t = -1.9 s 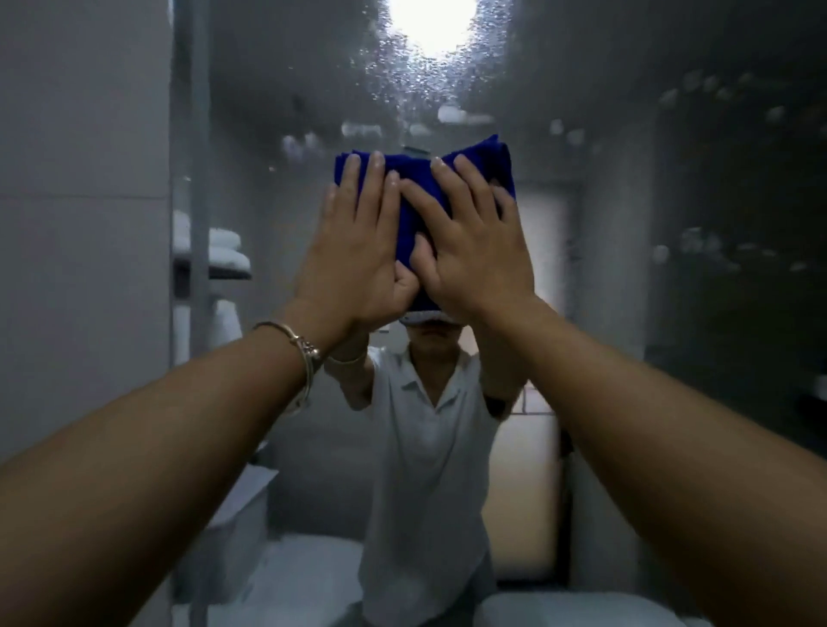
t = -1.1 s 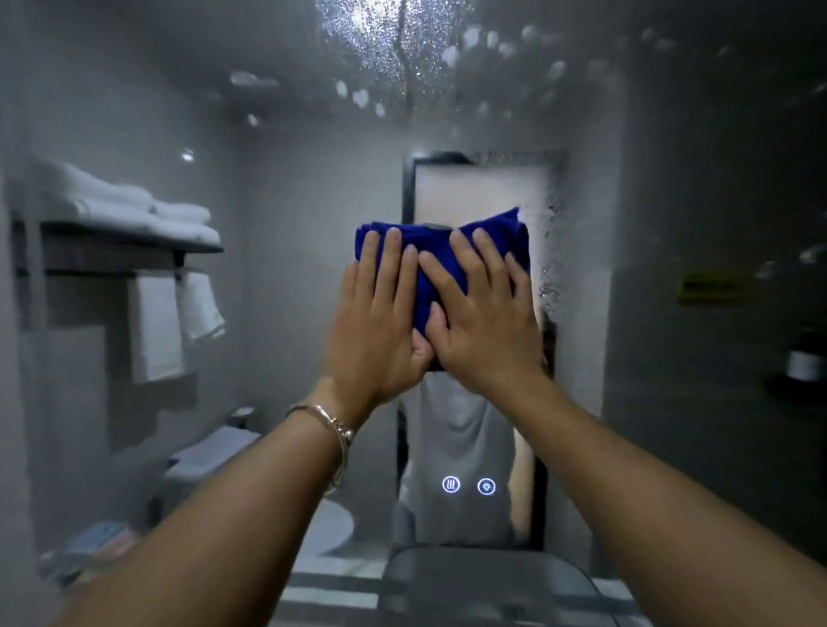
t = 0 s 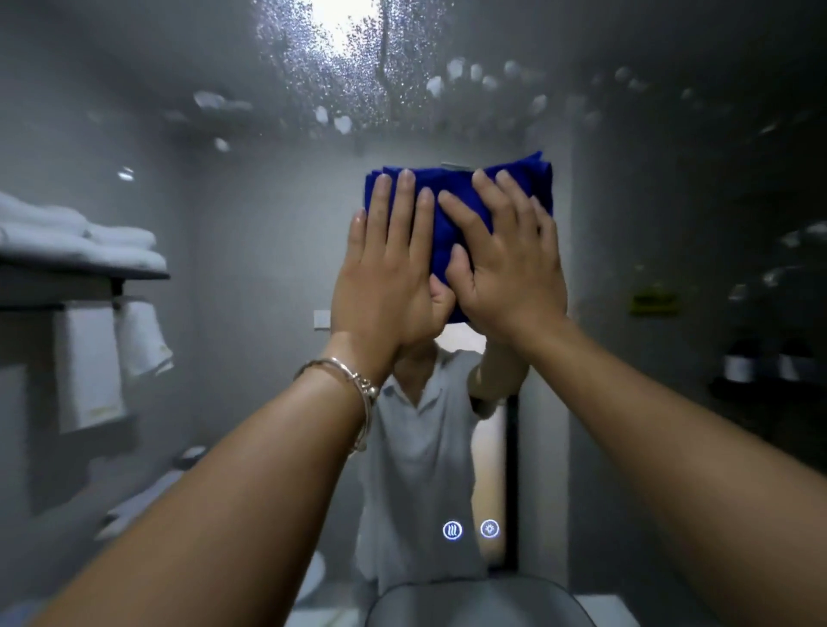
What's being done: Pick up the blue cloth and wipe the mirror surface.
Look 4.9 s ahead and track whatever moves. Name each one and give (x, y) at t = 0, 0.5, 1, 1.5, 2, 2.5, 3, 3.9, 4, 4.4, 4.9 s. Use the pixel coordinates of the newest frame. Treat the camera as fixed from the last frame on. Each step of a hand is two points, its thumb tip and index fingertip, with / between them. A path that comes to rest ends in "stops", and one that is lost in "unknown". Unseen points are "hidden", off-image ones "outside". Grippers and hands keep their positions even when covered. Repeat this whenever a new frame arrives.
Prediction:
blue cloth: (452, 242) (492, 322) (559, 366) (596, 347) (620, 216) (683, 315) (724, 382) (804, 186) (820, 208) outside outside
left hand: (430, 273)/(416, 195) (473, 348)/(455, 270) (545, 392)/(524, 316) (579, 381)/(557, 298) (614, 242)/(588, 163) (669, 343)/(646, 271) (709, 410)/(695, 334) (814, 209)/(789, 126) outside/(801, 149) outside outside
right hand: (455, 246)/(451, 192) (497, 325)/(494, 271) (567, 373)/(553, 317) (601, 355)/(586, 298) (627, 222)/(614, 166) (686, 323)/(681, 267) (726, 389)/(719, 332) (802, 190)/(801, 130) (816, 214)/(810, 156) outside outside

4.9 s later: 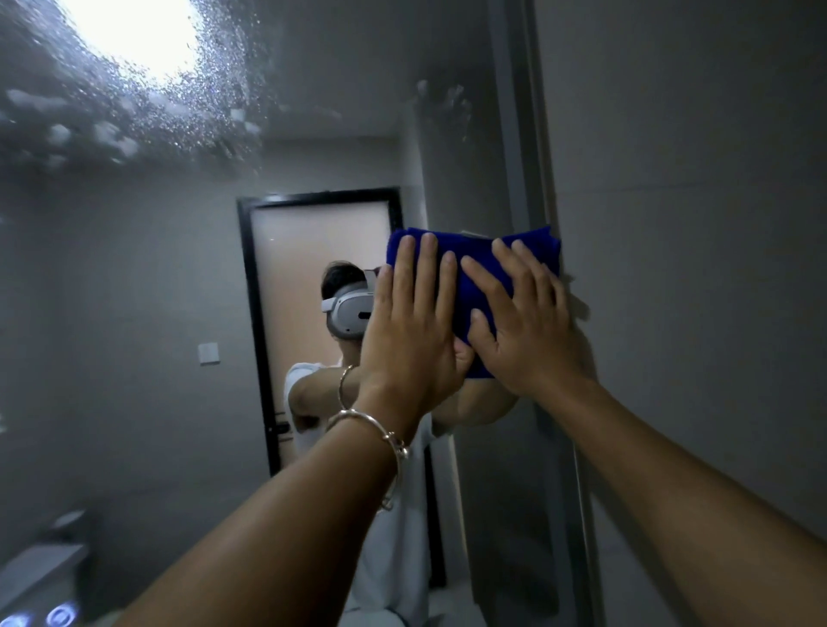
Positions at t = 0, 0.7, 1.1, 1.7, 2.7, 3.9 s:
blue cloth: (470, 304) (475, 157) (353, 134) outside outside outside
left hand: (459, 323)/(442, 246) (472, 167)/(460, 81) (340, 139)/(322, 49) outside outside outside
right hand: (474, 310)/(471, 253) (479, 149)/(477, 92) (357, 123)/(349, 59) outside outside outside

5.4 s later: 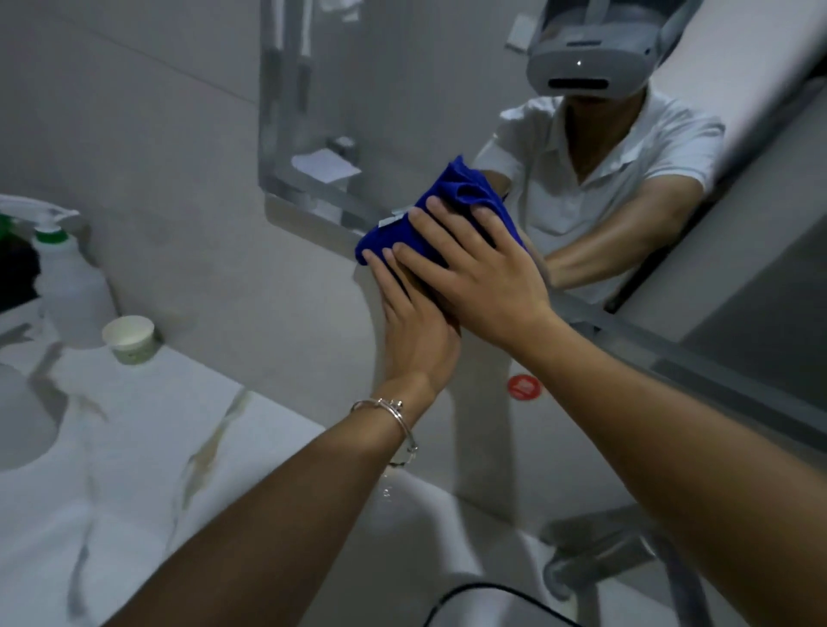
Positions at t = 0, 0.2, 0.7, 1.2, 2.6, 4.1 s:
blue cloth: (442, 243) (560, 300) (756, 394) outside hidden hidden
left hand: (449, 302)/(388, 248) (554, 364)/(503, 302) (722, 467)/(705, 390) outside unknown
right hand: (441, 271)/(404, 232) (561, 322)/(530, 289) (748, 406)/(726, 387) outside unknown

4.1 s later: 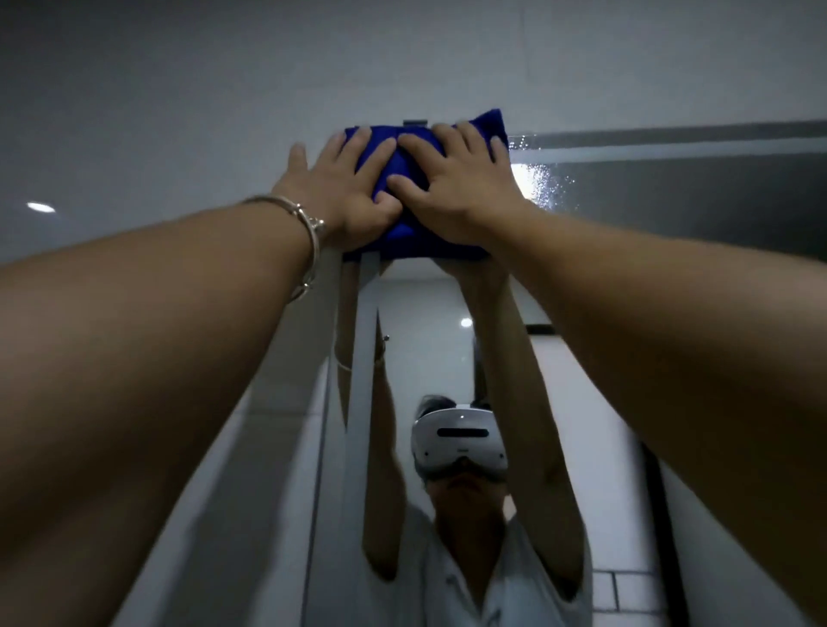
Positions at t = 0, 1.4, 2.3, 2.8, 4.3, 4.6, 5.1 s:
blue cloth: (419, 190) (664, 334) (698, 231) outside outside (730, 189) (623, 215)
left hand: (388, 189)/(388, 133) (665, 357)/(613, 265) (684, 240)/(667, 171) outside outside (725, 184)/(703, 126) (622, 223)/(582, 158)
right hand: (396, 175)/(406, 131) (667, 329)/(629, 273) (700, 217)/(691, 167) outside outside (738, 166)/(726, 125) (627, 193)/(611, 149)

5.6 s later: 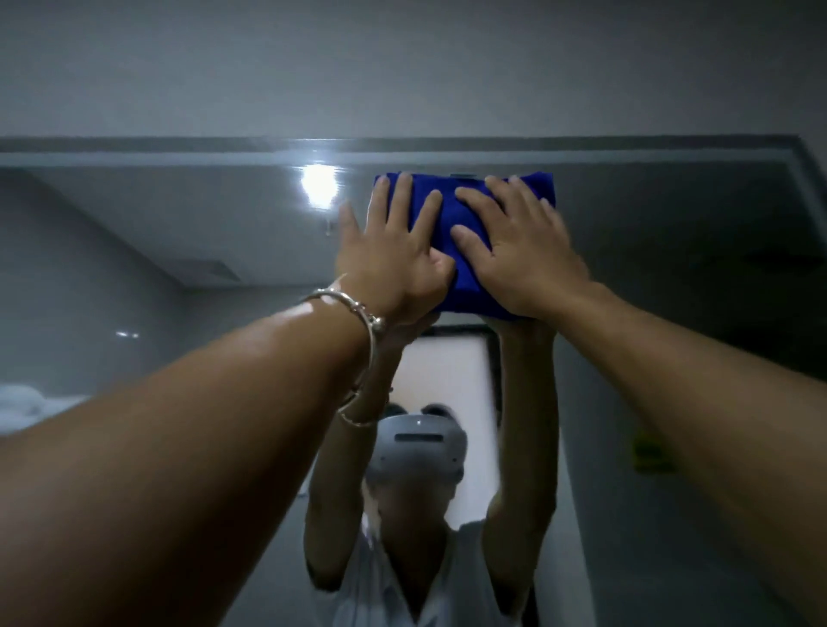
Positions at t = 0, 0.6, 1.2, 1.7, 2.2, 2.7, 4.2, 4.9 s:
blue cloth: (460, 243) (555, 339) (456, 199) (590, 201) (726, 311) (694, 273) outside (747, 178)
left hand: (439, 245)/(432, 182) (531, 363)/(508, 293) (430, 197)/(422, 141) (574, 200)/(562, 144) (709, 319)/(687, 252) (687, 274)/(654, 212) outside/(776, 270) (753, 173)/(733, 122)
right hand: (456, 226)/(460, 183) (563, 332)/(543, 285) (448, 175)/(449, 140) (591, 176)/(585, 142) (732, 292)/(716, 241) (695, 259)/(685, 209) outside/(797, 265) (762, 159)/(751, 123)

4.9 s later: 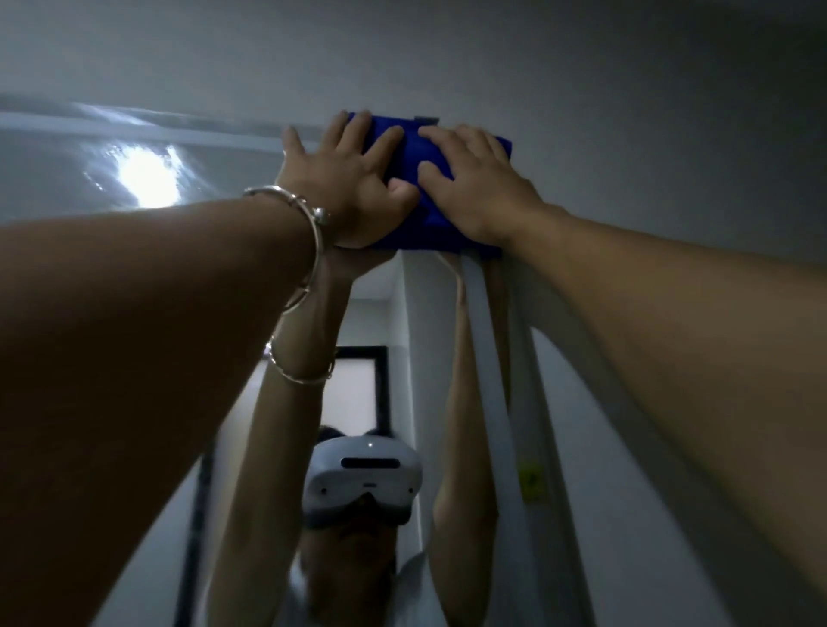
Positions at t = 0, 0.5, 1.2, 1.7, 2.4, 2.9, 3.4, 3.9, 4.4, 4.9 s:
blue cloth: (420, 184) (431, 255) (463, 626) outside outside outside outside hidden hidden outside
left hand: (404, 175)/(395, 117) (418, 257)/(403, 188) outside/(400, 546) outside outside outside outside unknown
right hand: (419, 160)/(424, 123) (436, 240)/(441, 189) outside/(463, 513) outside outside outside outside unknown

